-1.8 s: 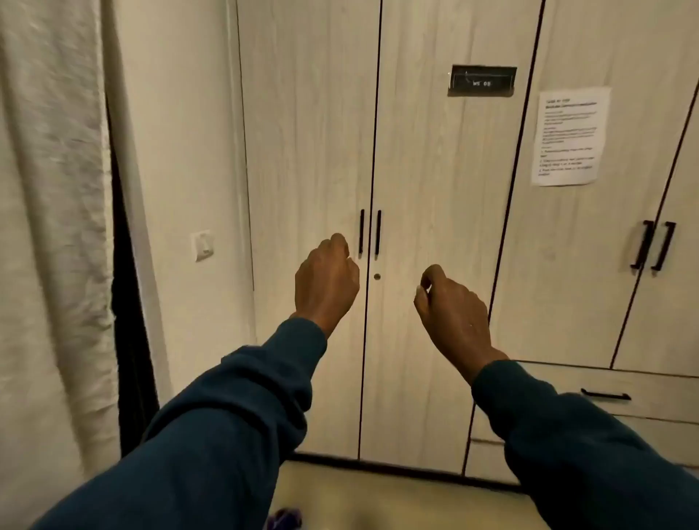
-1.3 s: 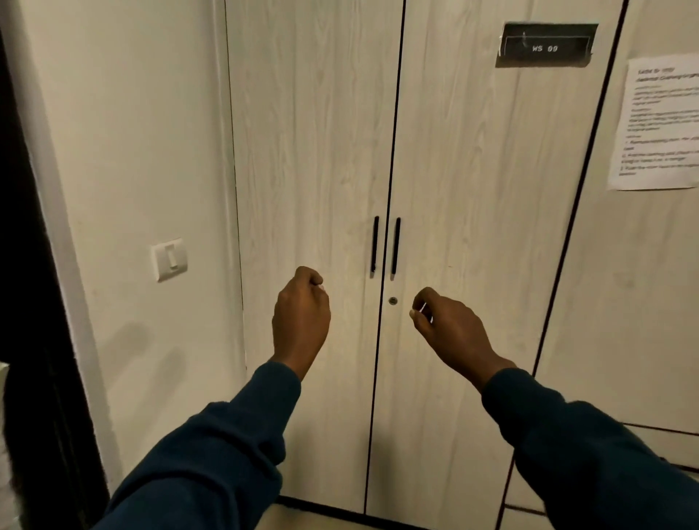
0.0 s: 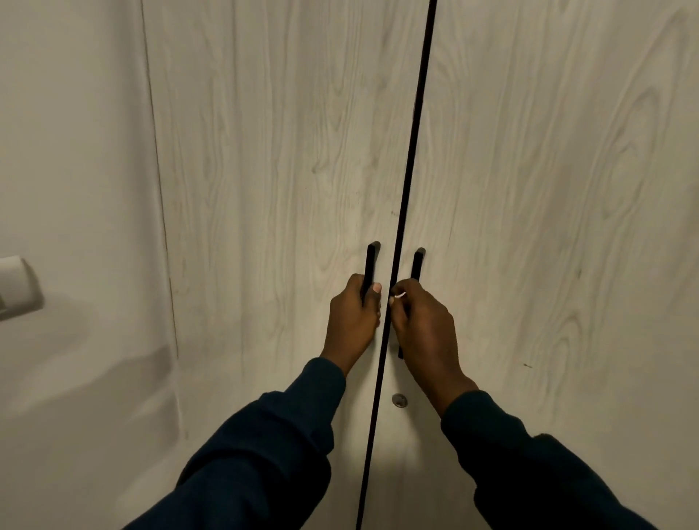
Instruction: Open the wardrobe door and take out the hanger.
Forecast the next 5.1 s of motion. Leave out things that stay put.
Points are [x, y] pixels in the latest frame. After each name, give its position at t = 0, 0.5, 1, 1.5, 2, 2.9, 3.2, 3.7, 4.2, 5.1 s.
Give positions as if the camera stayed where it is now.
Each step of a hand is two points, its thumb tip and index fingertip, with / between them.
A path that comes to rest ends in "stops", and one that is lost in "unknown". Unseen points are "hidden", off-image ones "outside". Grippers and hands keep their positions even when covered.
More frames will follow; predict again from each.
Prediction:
light wood wardrobe door: [284, 251] [254, 301] [119, 274] [17, 310] outside outside [4, 316] stops
light wood wardrobe door with keyhole: [557, 268] [557, 268] [557, 268] [557, 268] [557, 268] [557, 268] [557, 268] [557, 268] [530, 305] hidden
left hand: [375, 283]/[378, 293] [311, 310]/[315, 318] [78, 408]/[55, 372] outside outside outside outside [259, 372]/[280, 383] [385, 327]/[394, 321] outside
right hand: [397, 297]/[391, 294] [351, 307]/[343, 291] [108, 388]/[103, 387] outside outside outside [83, 383]/[51, 359] [323, 324]/[338, 303] [404, 301]/[410, 289] outside

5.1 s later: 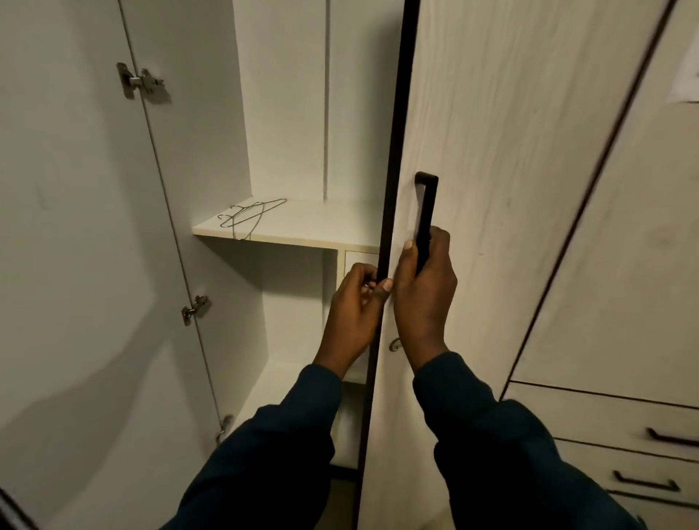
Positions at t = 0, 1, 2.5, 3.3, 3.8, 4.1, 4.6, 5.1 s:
light wood wardrobe door with keyhole: [491, 240] outside outside hidden hidden hidden hidden hidden
metal wire hanger: [245, 220] [245, 220] [245, 220] [245, 220] [245, 220] [245, 220] [251, 209] [256, 204]
metal wire hanger: [255, 211] [255, 211] [255, 211] [255, 211] [255, 211] [255, 211] [258, 215] [272, 220]
left hand: [389, 280]/[385, 277] outside [549, 377]/[554, 371] [268, 253]/[274, 253] [227, 218]/[227, 216] [215, 219]/[213, 216] [236, 213]/[225, 213] [241, 209]/[233, 209]
right hand: [412, 240]/[417, 232] outside [607, 394]/[609, 375] [318, 252]/[315, 248] [264, 197]/[260, 199] [248, 209]/[240, 207] [259, 199]/[258, 198] [275, 203]/[273, 201]

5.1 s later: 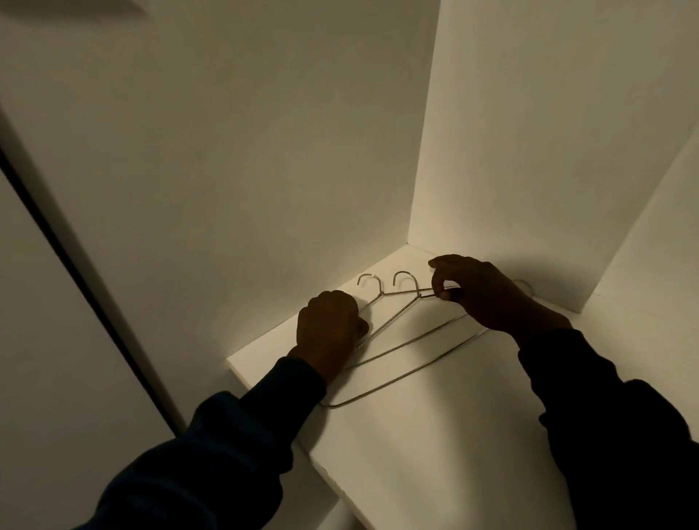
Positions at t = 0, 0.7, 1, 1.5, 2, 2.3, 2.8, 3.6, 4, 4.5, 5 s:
metal wire hanger: [393, 322] [139, 519] hidden hidden hidden hidden hidden hidden hidden hidden hidden
metal wire hanger: [429, 331] [386, 408] outside hidden hidden hidden hidden hidden hidden hidden hidden
left hand: [359, 312]/[343, 304] [177, 384]/[202, 380] unknown
right hand: [447, 296]/[442, 295] [429, 356]/[421, 370] outside unknown

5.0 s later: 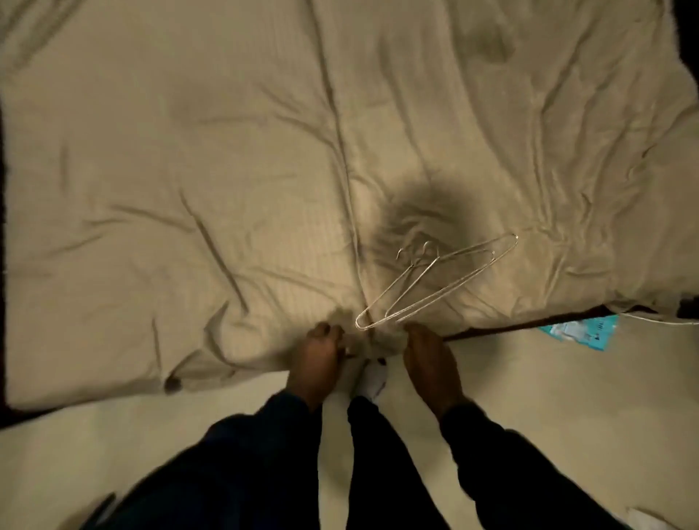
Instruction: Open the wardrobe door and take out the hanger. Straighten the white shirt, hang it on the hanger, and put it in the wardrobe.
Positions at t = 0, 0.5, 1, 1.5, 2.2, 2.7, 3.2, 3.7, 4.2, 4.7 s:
left hand: [342, 355]/[340, 345] [148, 459]/[150, 433] outside outside unknown
right hand: [413, 353]/[411, 334] [259, 407]/[250, 392] outside outside unknown

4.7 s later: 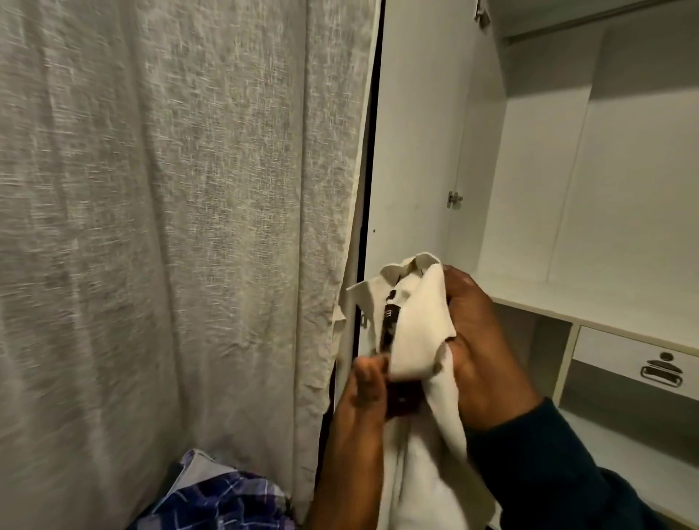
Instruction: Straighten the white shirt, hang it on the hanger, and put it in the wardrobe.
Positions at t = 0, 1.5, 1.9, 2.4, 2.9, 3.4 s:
white button-up shirt: [424, 426] [383, 419] [402, 417] [426, 423] [443, 411] [467, 439]
left hand: [373, 365]/[416, 361] [350, 271]/[345, 231] [363, 316]/[382, 264] [360, 247]/[370, 255] [383, 251]/[383, 245] [405, 267]/[401, 267]
right hand: [421, 264]/[412, 262] [486, 323]/[472, 325] [525, 300]/[510, 306] [542, 305]/[529, 321] [586, 243]/[580, 271] [643, 321]/[634, 340]

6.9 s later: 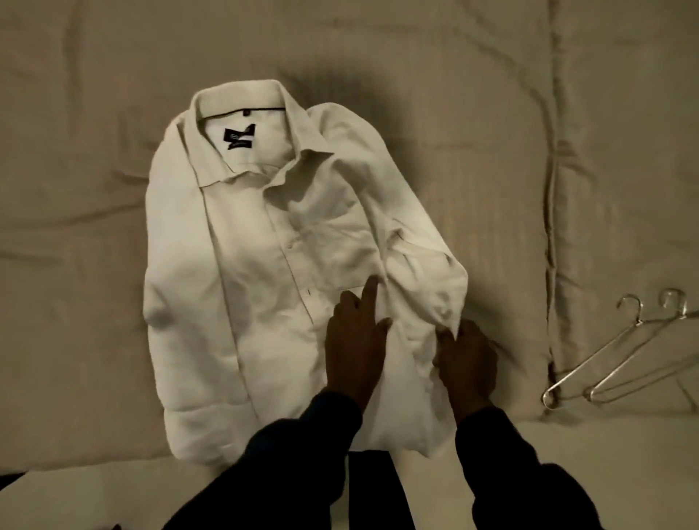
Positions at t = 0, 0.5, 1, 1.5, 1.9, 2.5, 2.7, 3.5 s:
white button-up shirt: [300, 284] [306, 283] [323, 305] [348, 314] [327, 302] [317, 302] [303, 304] [296, 295]
left hand: [389, 316]/[370, 273] [380, 289]/[400, 262] [380, 289]/[398, 275] [444, 244]/[442, 249] [311, 368]/[308, 358] [129, 367]/[133, 353] [84, 354]/[82, 342] [115, 248]/[121, 245]
right hand: [443, 324]/[454, 335] [536, 249]/[531, 237] [383, 424]/[398, 444] [479, 456]/[472, 460] [351, 420]/[352, 423] [70, 507]/[84, 479] [161, 423]/[151, 415] [167, 404]/[172, 401]

